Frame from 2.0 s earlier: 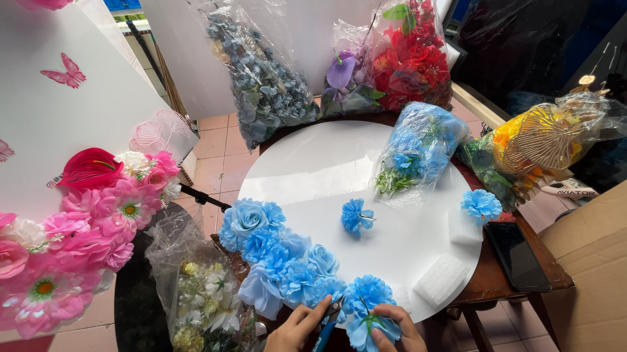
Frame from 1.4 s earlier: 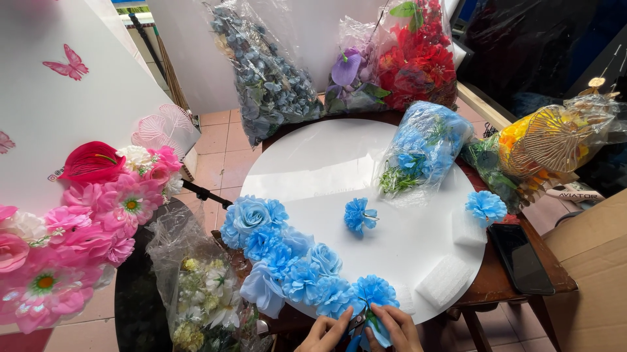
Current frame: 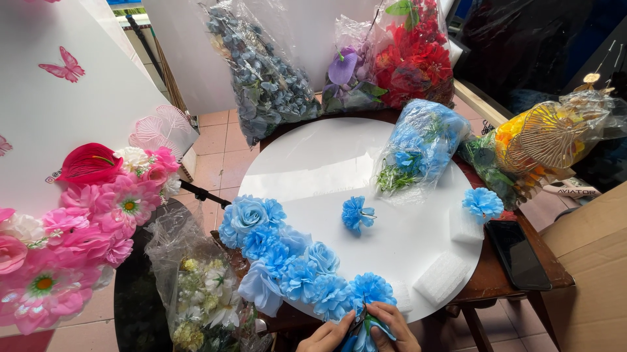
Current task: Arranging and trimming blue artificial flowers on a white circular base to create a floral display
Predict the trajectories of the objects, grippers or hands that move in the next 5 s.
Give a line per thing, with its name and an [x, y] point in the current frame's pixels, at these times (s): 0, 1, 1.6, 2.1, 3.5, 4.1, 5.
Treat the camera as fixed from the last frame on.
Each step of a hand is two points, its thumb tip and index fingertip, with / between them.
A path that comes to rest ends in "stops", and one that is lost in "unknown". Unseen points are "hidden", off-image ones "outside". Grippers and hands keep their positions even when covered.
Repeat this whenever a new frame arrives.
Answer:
blue-handled cutting pliers: [353, 330] [349, 329] [347, 331] [347, 331] [351, 335] [345, 327] [313, 328]
light blue artificial rose: [369, 334] [365, 333] [364, 334] [363, 336] [370, 341] [360, 319] [349, 319]
left hand: [351, 344]/[357, 311] [342, 338]/[351, 303] [346, 344]/[352, 307] [347, 345]/[351, 306] [350, 350]/[358, 313] [343, 329]/[347, 300] [343, 335]/[321, 304]
right hand: [373, 326]/[368, 306] [363, 337]/[363, 307] [368, 329]/[365, 307] [370, 331]/[366, 308] [373, 339]/[368, 313] [366, 334]/[366, 305] [370, 334]/[368, 324]

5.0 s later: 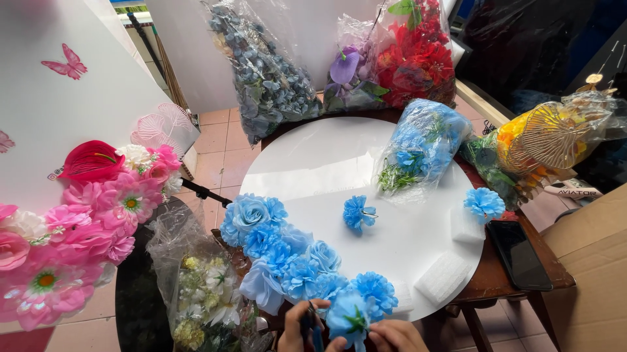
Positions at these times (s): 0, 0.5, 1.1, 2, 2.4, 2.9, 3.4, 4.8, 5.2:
blue-handled cutting pliers: [315, 328] [323, 337] [333, 348] [319, 344] [310, 329] [319, 340] [331, 344] [339, 331] [346, 327]
light blue artificial rose: [350, 319] [353, 325] [348, 338] [338, 337] [339, 344] [350, 333] [355, 333] [364, 334] [361, 334]
left hand: [345, 335]/[322, 304] [348, 339]/[341, 332] [349, 341]/[341, 327] [342, 338]/[327, 329] [338, 336]/[319, 316] [344, 342]/[334, 315] [340, 339]/[338, 335] [339, 346]/[336, 300] [335, 347]/[343, 302]
right hand: [371, 333]/[369, 323] outside/[375, 343] [370, 341]/[368, 336] [356, 345]/[343, 329] outside/[354, 333] [356, 336]/[361, 328] [364, 333]/[362, 325] [374, 331]/[372, 331] [366, 330]/[365, 333]

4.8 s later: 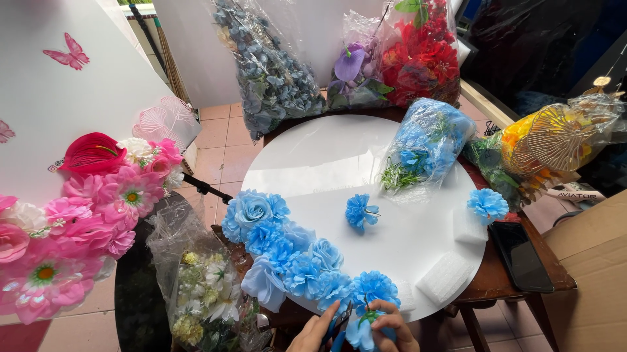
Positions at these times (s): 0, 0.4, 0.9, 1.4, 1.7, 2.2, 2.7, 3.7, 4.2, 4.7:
left hand: [341, 343]/[338, 297] [336, 344]/[345, 299] [345, 342]/[349, 304] [339, 337]/[348, 298] [334, 336]/[347, 300] [346, 341]/[350, 306] [343, 333]/[346, 298] [341, 334]/[343, 294] [347, 339]/[336, 290] [346, 332]/[340, 295]
right hand: [376, 328]/[374, 329] [368, 328]/[366, 331] [365, 329]/[364, 327] [362, 328]/[358, 320] [361, 328]/[357, 320] [362, 328]/[358, 321] [360, 328]/[366, 309] [366, 333]/[366, 314] [370, 334]/[367, 316] [373, 335]/[367, 319]

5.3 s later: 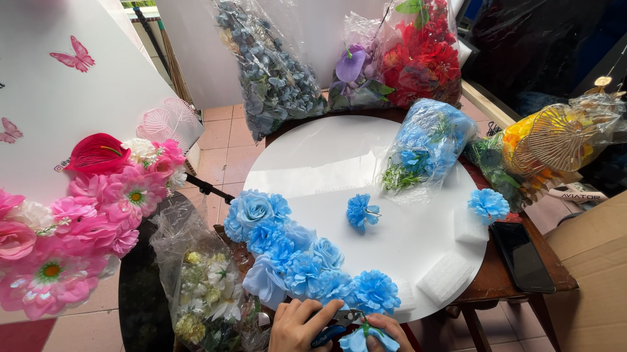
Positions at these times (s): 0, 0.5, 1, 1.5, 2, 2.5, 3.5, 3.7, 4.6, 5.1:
blue-handled cutting pliers: [335, 328] [340, 322] [341, 331] [338, 334] [338, 330] [333, 324] [348, 326] stops
light blue artificial rose: [368, 338] [367, 338] [373, 341] [381, 344] [373, 340] [379, 334] [405, 271] [405, 189] [374, 330] [365, 331]
left hand: [328, 334]/[339, 300] [329, 315]/[339, 299] [344, 329]/[344, 295] [349, 341]/[341, 296] [334, 329]/[340, 298] [322, 334]/[339, 293] [357, 332]/[345, 297] [355, 332]/[344, 296] [341, 334]/[349, 295] [346, 336]/[348, 297]
right hand: [370, 339]/[370, 318] [369, 335]/[367, 317] [376, 341]/[369, 325] [381, 343]/[373, 328] [376, 340]/[371, 322] [386, 331]/[381, 313] [388, 258]/[393, 254] [402, 181]/[413, 174] [364, 333]/[368, 304] [366, 330]/[365, 304]

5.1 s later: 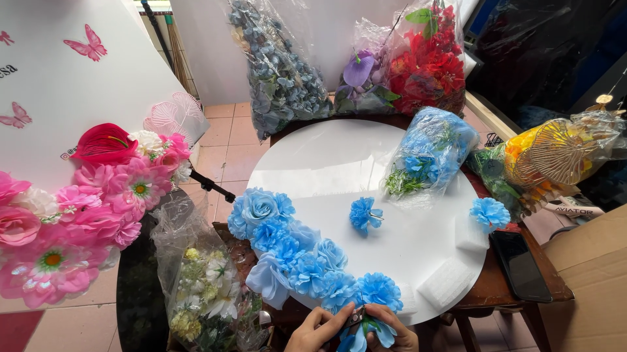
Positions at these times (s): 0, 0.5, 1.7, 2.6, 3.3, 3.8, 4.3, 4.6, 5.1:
blue-handled cutting pliers: [349, 327] [348, 331] [345, 327] [350, 332] [350, 335] [352, 336] [353, 328] [358, 332] [325, 323]
light blue artificial rose: [366, 333] [368, 334] [360, 338] [362, 340] [358, 345] [358, 346] [365, 341] [364, 345] [363, 347]
left hand: [349, 337]/[352, 299] [349, 340]/[350, 299] [340, 340]/[347, 298] [345, 343]/[352, 299] [344, 348]/[353, 306] outside/[355, 311] [352, 340]/[354, 303] [352, 337]/[357, 308] [335, 348]/[340, 297]
right hand: [368, 332]/[368, 306] [368, 332]/[368, 308] [382, 330]/[367, 317] [361, 332]/[367, 294] [365, 341]/[369, 307] [371, 344]/[372, 312] [368, 338]/[367, 304] [375, 344]/[363, 316] [375, 345]/[359, 318]

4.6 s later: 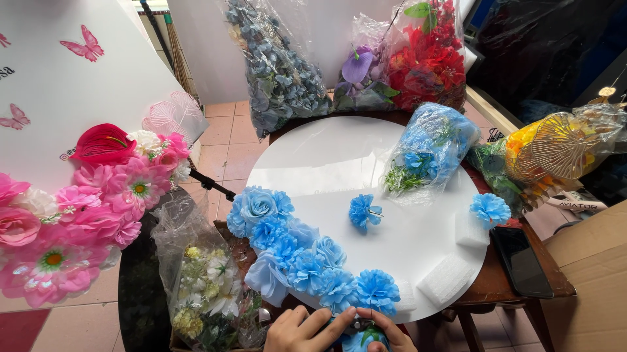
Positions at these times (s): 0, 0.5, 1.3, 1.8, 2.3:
blue-handled cutting pliers: [355, 328] [323, 319] [315, 306] [316, 308] [331, 314]
light blue artificial rose: [362, 341] [361, 343] [444, 298] [418, 296] [408, 290]
left hand: [348, 333]/[353, 304] [332, 343]/[337, 293] [319, 321]/[321, 274] [319, 324]/[321, 275] [328, 323]/[333, 281]
right hand: [373, 340]/[361, 312] [373, 341]/[357, 314] [447, 301]/[443, 292] [420, 289]/[409, 303] [411, 290]/[430, 276]

